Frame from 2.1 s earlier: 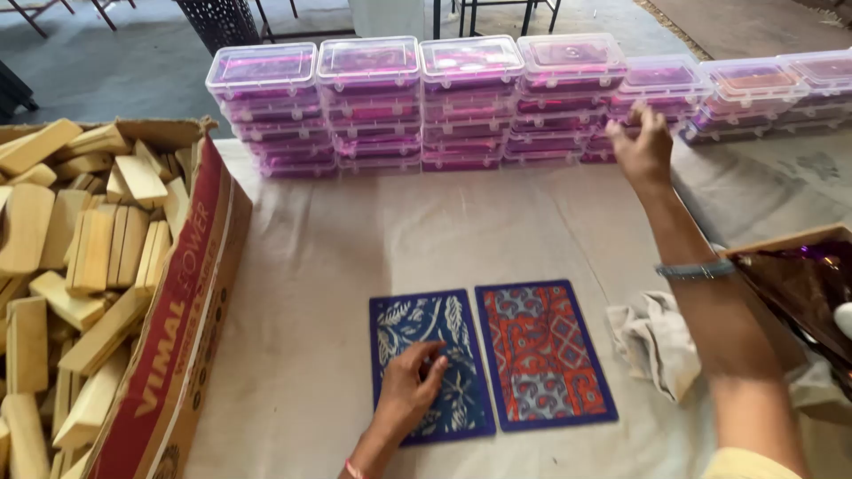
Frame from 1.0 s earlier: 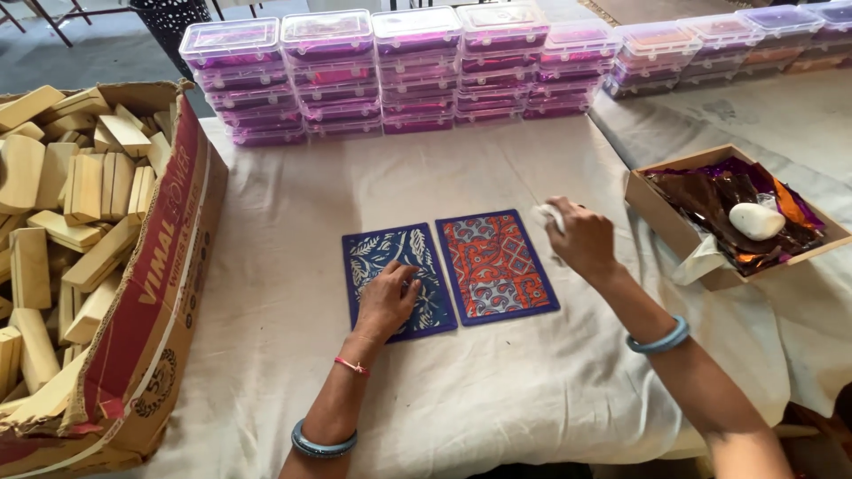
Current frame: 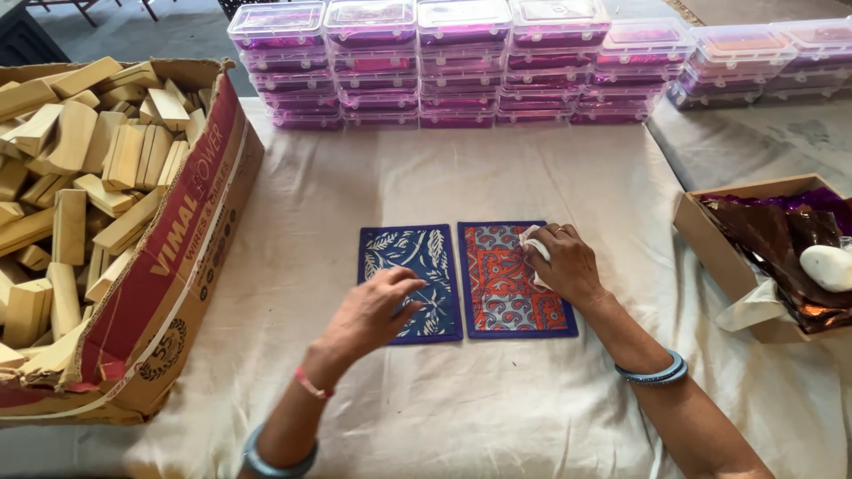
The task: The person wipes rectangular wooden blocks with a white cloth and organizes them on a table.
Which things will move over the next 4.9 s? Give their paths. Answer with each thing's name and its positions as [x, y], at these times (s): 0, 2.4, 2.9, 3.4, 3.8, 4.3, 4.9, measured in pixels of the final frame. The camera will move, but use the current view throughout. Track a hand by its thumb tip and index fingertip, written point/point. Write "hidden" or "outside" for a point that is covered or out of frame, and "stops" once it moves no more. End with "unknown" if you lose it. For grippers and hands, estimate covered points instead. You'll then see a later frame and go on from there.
grooved rectangular wooden block: hidden hidden hidden hidden [363, 236] [453, 258] [448, 272]
right hand: [528, 247]/[530, 238] [526, 253]/[533, 241] [524, 254]/[531, 241] [513, 276]/[520, 239] [522, 268]/[523, 239] [524, 268]/[527, 240] [527, 264]/[530, 238]

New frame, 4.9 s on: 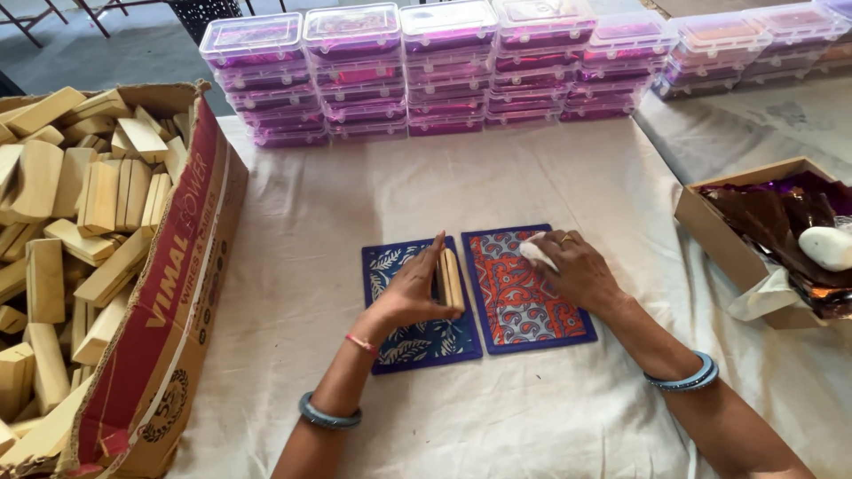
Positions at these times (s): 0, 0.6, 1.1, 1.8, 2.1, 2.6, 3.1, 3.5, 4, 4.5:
white wiping cloth: [537, 251] [464, 255] [445, 260] [445, 253] [445, 283] [445, 253] [448, 302] [449, 254] [448, 267] [460, 316]
right hand: [531, 264]/[531, 238] [463, 267]/[463, 248] [447, 277]/[439, 263] [442, 263]/[435, 247] [449, 297]/[441, 285] [444, 268]/[436, 252] [452, 320]/[443, 305] [446, 267]/[438, 251] [449, 288]/[444, 275] [461, 321]/[449, 312]

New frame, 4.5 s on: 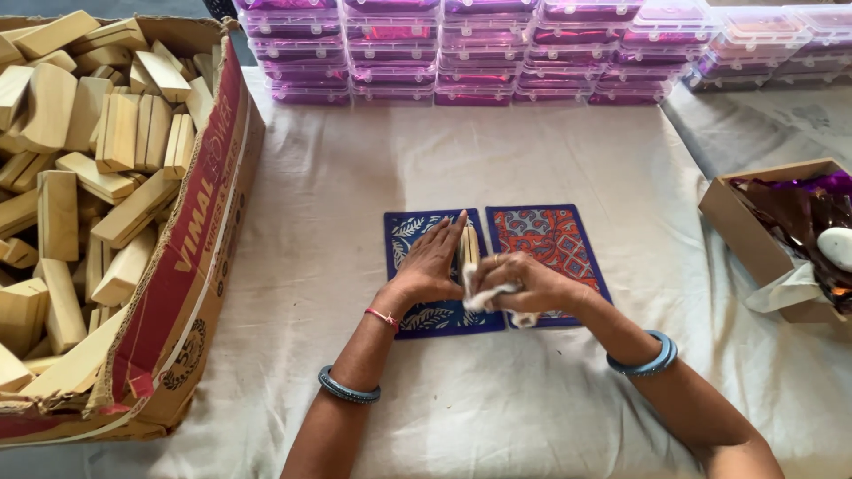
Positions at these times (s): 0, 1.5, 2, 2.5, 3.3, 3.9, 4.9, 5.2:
white wiping cloth: [487, 294] [507, 241] [494, 245] [481, 254] [490, 251] [493, 254] [487, 244] [504, 253]
grooved rectangular wooden block: [469, 257] [482, 255] [475, 258] [487, 245] [474, 259] [473, 258] [476, 256] [478, 252]
left hand: [473, 301]/[462, 212] [485, 283]/[467, 213] [478, 280]/[464, 210] stops
right hand: [488, 299]/[477, 290] [501, 237]/[502, 221] [488, 262]/[479, 248] [473, 279]/[464, 267] [484, 269]/[474, 257] [484, 265]/[476, 254] [483, 262]/[475, 247] [492, 246]/[487, 231]

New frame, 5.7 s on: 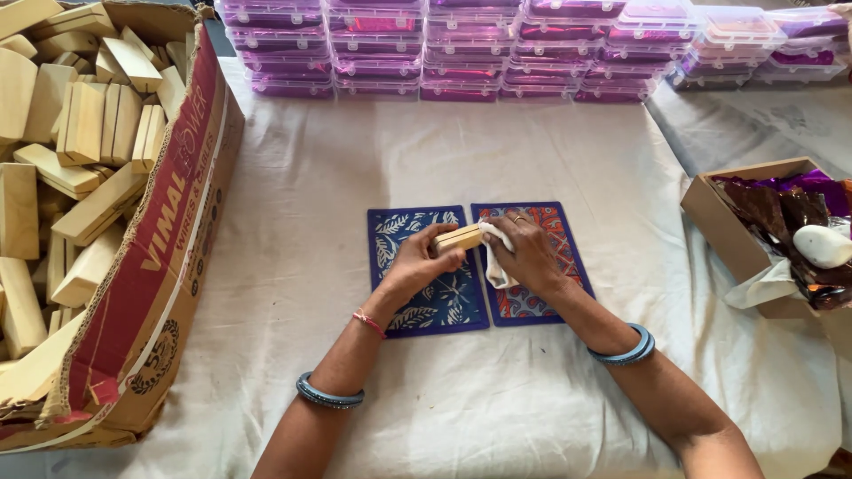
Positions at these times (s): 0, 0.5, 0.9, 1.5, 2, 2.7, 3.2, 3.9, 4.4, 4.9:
white wiping cloth: [497, 254] [465, 266] [488, 261] [480, 272] [481, 280] [466, 269] [453, 290] [452, 286] [491, 258] [487, 267]
grooved rectangular wooden block: [459, 239] [475, 232] [462, 239] [465, 251] [478, 240] [450, 265] [464, 253] [460, 252] [469, 283] [465, 285]
left hand: [462, 249]/[457, 227] [464, 269]/[462, 225] [474, 252]/[465, 232] [466, 234]/[465, 232] [461, 233]/[466, 213] [442, 222]/[468, 229] [436, 227]/[470, 223] [421, 222]/[469, 224] [500, 273]/[477, 223] [480, 250]/[463, 219]
right hand: [486, 236]/[488, 222] [464, 268]/[456, 247] [483, 241]/[478, 220] [462, 263]/[468, 249] [463, 255]/[475, 223] [477, 246]/[480, 216] [451, 287]/[434, 258] [447, 285]/[440, 241] [494, 224]/[494, 212] [481, 243]/[484, 228]

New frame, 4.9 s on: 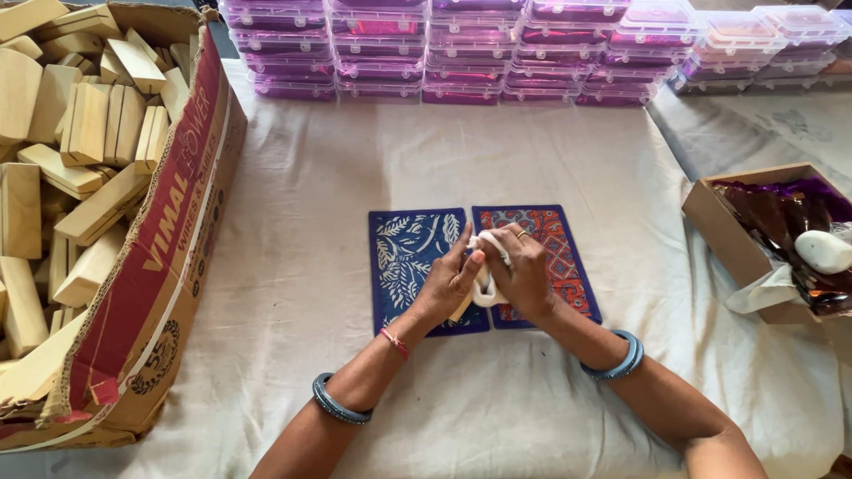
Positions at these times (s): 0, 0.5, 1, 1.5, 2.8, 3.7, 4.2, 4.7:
white wiping cloth: [489, 270] [462, 276] [465, 281] [458, 295] [454, 291] [479, 289] [488, 274] [473, 276]
grooved rectangular wooden block: [466, 287] [449, 272] [452, 269] [452, 247] [449, 248] [461, 278] [462, 289] [454, 270]
left hand: [481, 253]/[465, 222] [425, 225]/[469, 237] [431, 226]/[478, 237] [415, 222]/[462, 233] [417, 221]/[459, 231] [462, 240]/[486, 246] [478, 250]/[495, 260] [454, 234]/[475, 239]
right hand: [483, 246]/[485, 231] [456, 272]/[455, 242] [458, 271]/[451, 252] [449, 296]/[437, 280] [452, 302]/[436, 284] [474, 261]/[469, 244] [493, 229]/[496, 237] [483, 240]/[488, 220]

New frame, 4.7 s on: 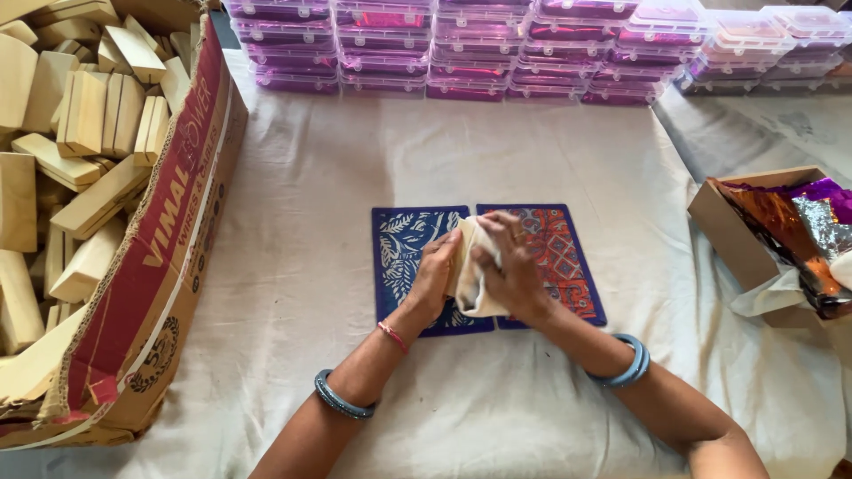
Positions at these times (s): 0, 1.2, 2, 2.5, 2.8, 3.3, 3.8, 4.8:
white wiping cloth: [475, 273] [468, 282] [472, 284] [479, 287] [495, 271] [470, 289] stops
grooved rectangular wooden block: [455, 266] [449, 269] [450, 273] [455, 276] [472, 268] [456, 264] [441, 255] [452, 262]
left hand: [455, 230]/[477, 236] [428, 220]/[463, 218] [436, 221]/[467, 220] [456, 233]/[478, 234] [484, 249]/[476, 224] [461, 234]/[457, 212] [434, 219]/[455, 210] [449, 228]/[475, 223]
right hand: [485, 237]/[490, 217] [462, 274]/[451, 259] [466, 267]/[458, 254] [469, 263]/[464, 248] [488, 236]/[489, 235] [470, 261]/[475, 247] [460, 280]/[457, 272] [464, 274]/[462, 262]

